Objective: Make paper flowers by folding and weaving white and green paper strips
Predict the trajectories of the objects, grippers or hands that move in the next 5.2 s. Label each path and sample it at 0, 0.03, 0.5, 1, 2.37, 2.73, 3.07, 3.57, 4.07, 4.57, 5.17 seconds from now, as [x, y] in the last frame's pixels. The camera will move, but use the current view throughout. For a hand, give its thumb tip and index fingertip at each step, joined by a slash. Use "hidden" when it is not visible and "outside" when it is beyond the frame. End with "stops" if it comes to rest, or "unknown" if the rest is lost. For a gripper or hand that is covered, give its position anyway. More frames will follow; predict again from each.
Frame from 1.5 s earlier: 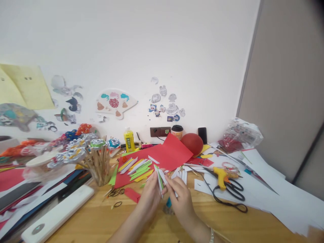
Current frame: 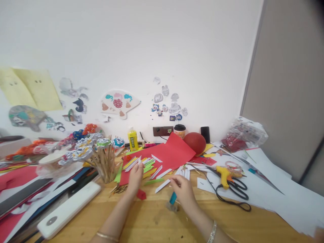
bundle of folded white and green paper strips: [140, 163] [141, 163] [161, 183] [158, 180] hidden [141, 168] [141, 168] [140, 167] stops
folded white paper strip: [163, 186] [163, 186] [169, 187] [161, 185] [155, 188] stops
left hand: [147, 162]/[146, 169] [147, 163]/[145, 170] [162, 190]/[161, 189] [156, 185]/[158, 186] unknown
right hand: [172, 180]/[168, 181] [173, 179]/[169, 180] [176, 181]/[172, 181] [167, 177]/[164, 177] [164, 172]/[161, 175] [152, 166]/[147, 163] [146, 170]/[144, 161] [146, 170]/[142, 162] [147, 168]/[143, 163] [147, 171]/[140, 164] [144, 170]/[142, 159]

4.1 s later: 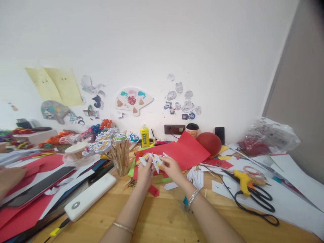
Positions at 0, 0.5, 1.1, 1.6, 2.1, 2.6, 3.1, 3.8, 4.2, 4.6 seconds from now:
left hand: [153, 157]/[153, 157] [154, 157]/[153, 158] [159, 159]/[158, 160] [150, 156]/[152, 158] [154, 156]/[155, 157] [158, 157]/[157, 162] [158, 158]/[158, 162] [159, 159]/[157, 166] [157, 158]/[156, 163] [153, 157]/[153, 161]
right hand: [160, 165]/[156, 159] [160, 168]/[154, 160] [158, 166]/[155, 155] [170, 180]/[169, 179] [164, 162]/[161, 157] [161, 164]/[155, 162] [164, 160]/[160, 156] [172, 165]/[169, 164] [169, 160]/[165, 154] [161, 164]/[155, 162]

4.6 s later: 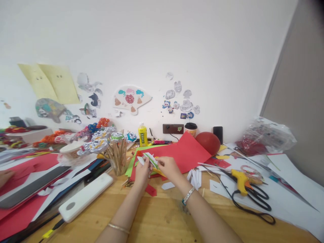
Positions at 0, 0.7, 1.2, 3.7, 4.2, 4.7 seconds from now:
bundle of folded white and green paper strips: [148, 160] [146, 159] [143, 161] hidden hidden [140, 159]
right hand: [158, 163]/[152, 162] [155, 164]/[150, 160] [165, 174]/[163, 174] [161, 168]/[164, 169] [161, 151]/[158, 151] [150, 157]/[149, 157]

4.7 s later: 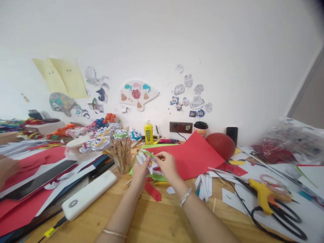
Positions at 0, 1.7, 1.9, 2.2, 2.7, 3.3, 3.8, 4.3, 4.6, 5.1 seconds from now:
right hand: [156, 157]/[155, 158] [167, 161]/[166, 164] [166, 155]/[164, 156] [167, 154]/[164, 156] [157, 157]/[155, 159] [156, 157]/[150, 155] [165, 168]/[161, 169] [160, 159]/[157, 157] [158, 160]/[152, 155] [153, 161]/[148, 153]

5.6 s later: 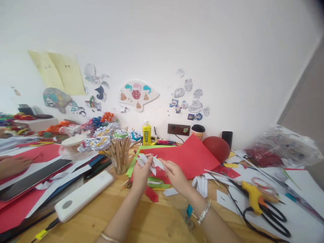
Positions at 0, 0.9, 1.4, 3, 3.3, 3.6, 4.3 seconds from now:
bundle of folded white and green paper strips: [149, 163] [192, 178] [189, 183] [193, 190] [195, 193] [193, 192] [186, 188]
left hand: [153, 157]/[152, 156] [196, 172]/[197, 178] [199, 181]/[199, 176] unknown
right hand: [163, 167]/[157, 159] [202, 180]/[199, 180] [198, 184]/[195, 186] [194, 189]/[191, 198] [195, 190]/[191, 195] [191, 189]/[189, 189] [187, 186]/[183, 194]

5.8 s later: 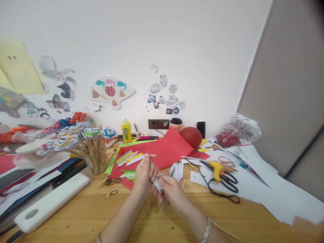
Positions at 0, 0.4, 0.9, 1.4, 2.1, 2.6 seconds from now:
left hand: [149, 154]/[156, 156] [147, 156]/[156, 158] [152, 156]/[158, 153] [153, 157]/[156, 157] [150, 154]/[161, 152] [154, 171]/[161, 165]
right hand: [158, 177]/[155, 186] [155, 184]/[153, 189] [156, 192]/[156, 190] [158, 193]/[158, 187] [156, 191]/[155, 198] [162, 194]/[163, 207]

